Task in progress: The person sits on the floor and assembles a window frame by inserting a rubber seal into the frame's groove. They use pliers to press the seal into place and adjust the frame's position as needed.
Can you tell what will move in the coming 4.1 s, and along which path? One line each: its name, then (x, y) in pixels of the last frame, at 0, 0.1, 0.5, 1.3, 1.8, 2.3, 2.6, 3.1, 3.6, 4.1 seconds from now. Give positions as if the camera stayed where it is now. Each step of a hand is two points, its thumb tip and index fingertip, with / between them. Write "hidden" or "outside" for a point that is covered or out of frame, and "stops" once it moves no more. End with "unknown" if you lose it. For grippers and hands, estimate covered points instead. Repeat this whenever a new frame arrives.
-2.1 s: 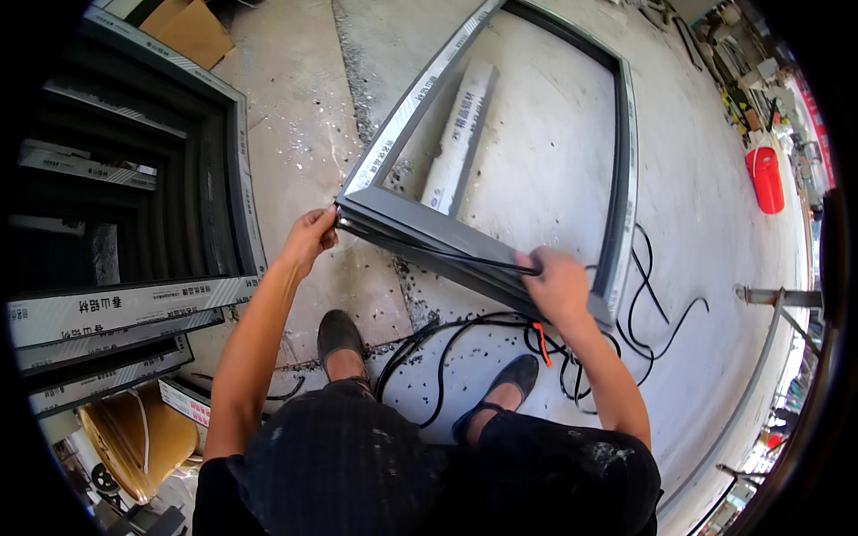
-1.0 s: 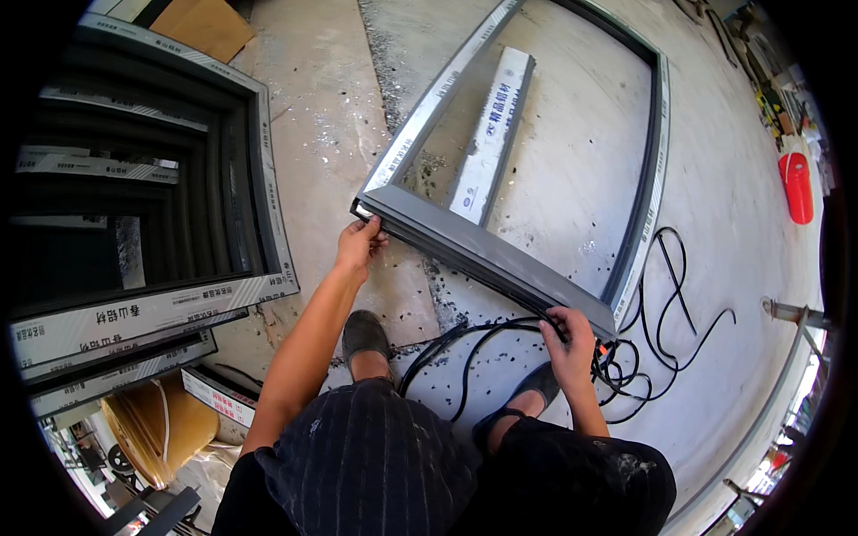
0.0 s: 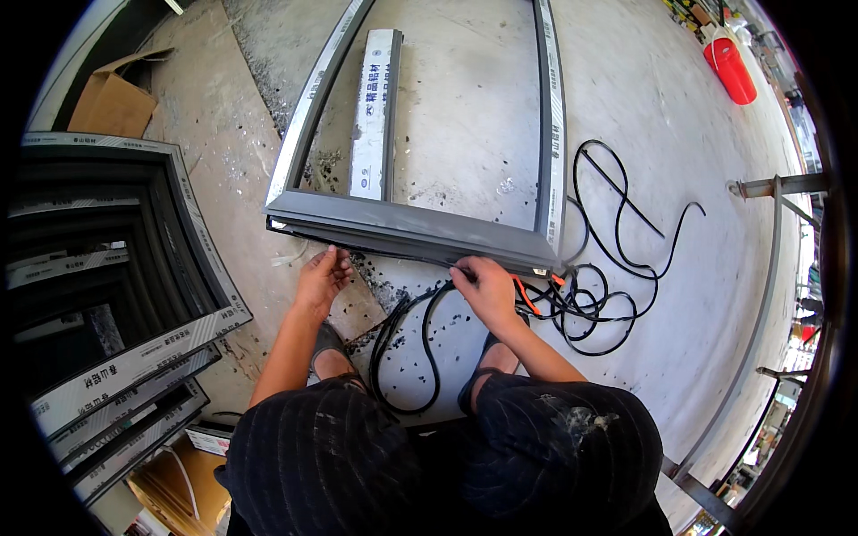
black rubber seal strip: (399, 259) (399, 260) (427, 268) (445, 305) (414, 330) (415, 344) (407, 347) (413, 343) (418, 292) (409, 282)
orange-handled cutting pliers: (532, 288) (532, 288) (532, 288) (532, 288) (532, 288) (533, 296) (519, 331) (484, 329) (542, 319) (443, 322)
left hand: (332, 245)/(342, 255) (339, 250)/(349, 258) (412, 262)/(409, 252) (417, 305)/(413, 300) (377, 329)/(373, 320) (384, 338)/(381, 329) (373, 346)/(369, 335) (380, 339)/(376, 330) (390, 292)/(380, 284) (404, 285)/(395, 278)
right hand: (454, 274)/(461, 267) (452, 274)/(458, 269) (449, 279)/(455, 274) (533, 282)/(537, 281) (520, 301)/(545, 284) (522, 292)/(543, 284) (533, 324)/(539, 316) (474, 337)/(486, 302) (529, 322)/(516, 291) (422, 327)/(411, 313)

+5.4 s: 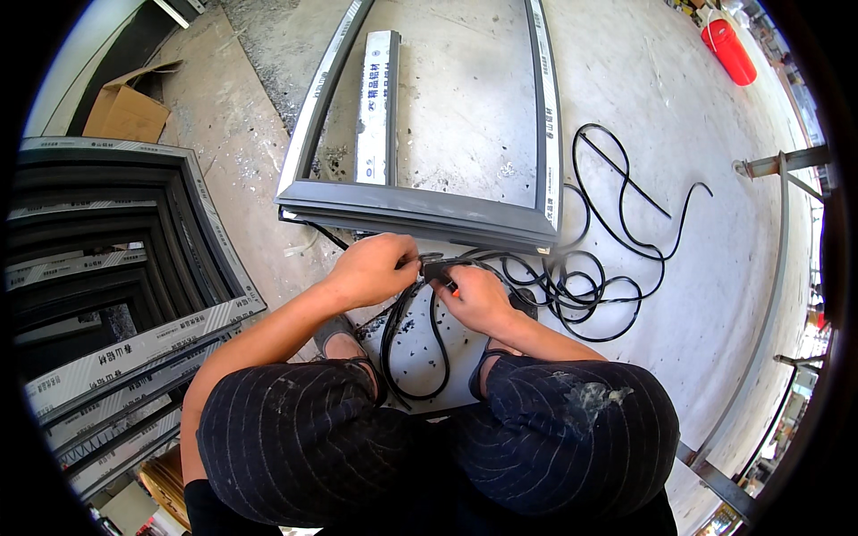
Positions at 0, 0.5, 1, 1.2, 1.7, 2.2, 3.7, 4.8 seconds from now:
black rubber seal strip: (421, 259) (328, 234) (322, 230) (317, 226) (305, 230) (374, 221) (379, 225) (387, 224)
orange-handled cutting pliers: (444, 277) (523, 270) (571, 263) (567, 257) (489, 295) stops
left hand: (414, 266)/(407, 264) (418, 258)/(411, 255) (411, 251)/(407, 247) (416, 234)/(410, 230) (404, 228)/(399, 224) (331, 219)/(334, 230) (328, 218)/(329, 223) (345, 225)/(345, 230)
right hand: (435, 286)/(443, 283) (514, 239)/(515, 240) (565, 259)/(576, 272) (559, 259)/(576, 266) (436, 245)/(425, 211) (413, 210)/(411, 209) (431, 203)/(437, 199) (431, 205)/(438, 200)

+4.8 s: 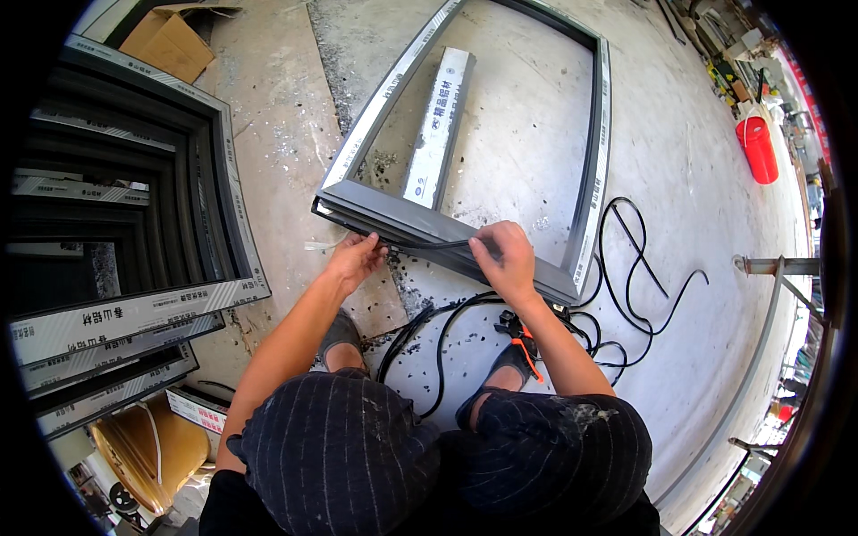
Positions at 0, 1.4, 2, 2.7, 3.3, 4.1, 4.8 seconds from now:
left hand: (375, 233)/(373, 239) (384, 233)/(379, 239) (379, 235)/(375, 242) (387, 235)/(380, 243) (388, 234)/(380, 242) (394, 237)/(386, 241) (396, 237)/(386, 240)

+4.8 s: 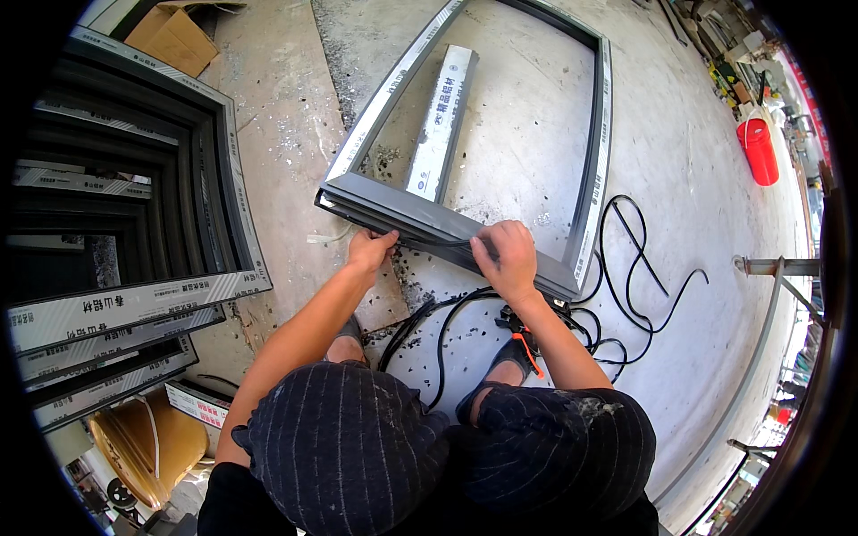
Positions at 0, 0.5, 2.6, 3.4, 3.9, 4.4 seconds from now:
left hand: (398, 231)/(388, 234) (402, 233)/(389, 235) (409, 236)/(390, 232) stops

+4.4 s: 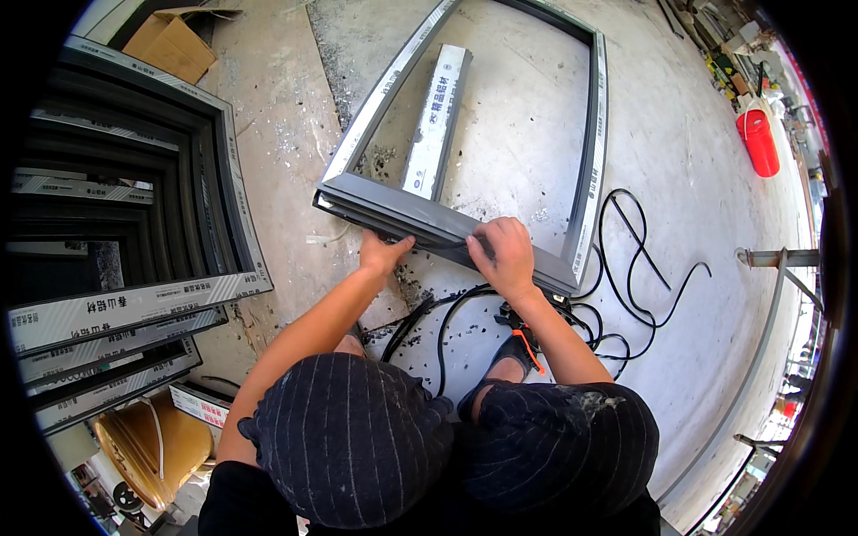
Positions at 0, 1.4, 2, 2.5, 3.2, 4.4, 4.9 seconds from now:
left hand: (413, 238)/(387, 229) (417, 240)/(415, 252) (426, 243)/(422, 252) stops

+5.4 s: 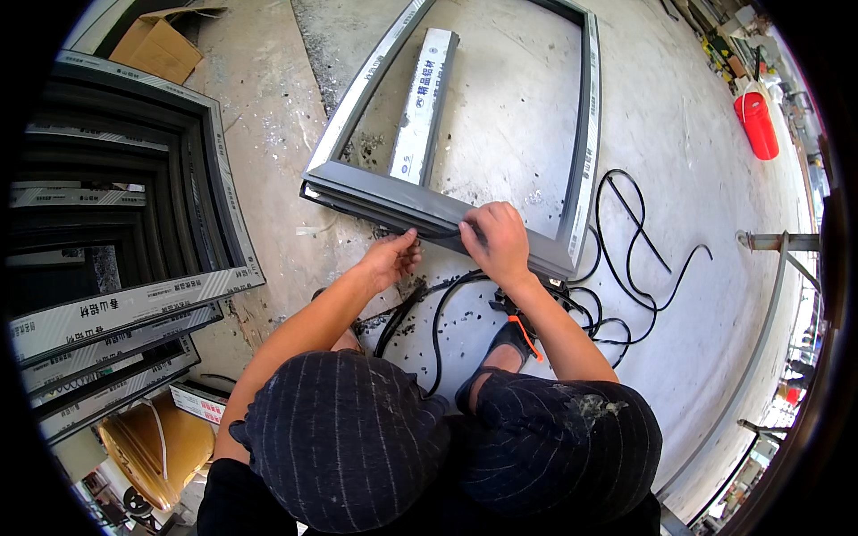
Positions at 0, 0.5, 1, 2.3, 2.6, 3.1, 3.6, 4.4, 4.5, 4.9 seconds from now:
left hand: (413, 229)/(414, 242) (412, 230)/(413, 244) (410, 231)/(410, 245) (413, 228)/(414, 239) (416, 233)/(416, 244) (424, 236)/(421, 248) (431, 238)/(429, 248) (436, 238)/(433, 250) stops
right hand: (468, 225)/(473, 221) (469, 225)/(473, 221) (471, 225)/(475, 222) (464, 225)/(474, 203) stops

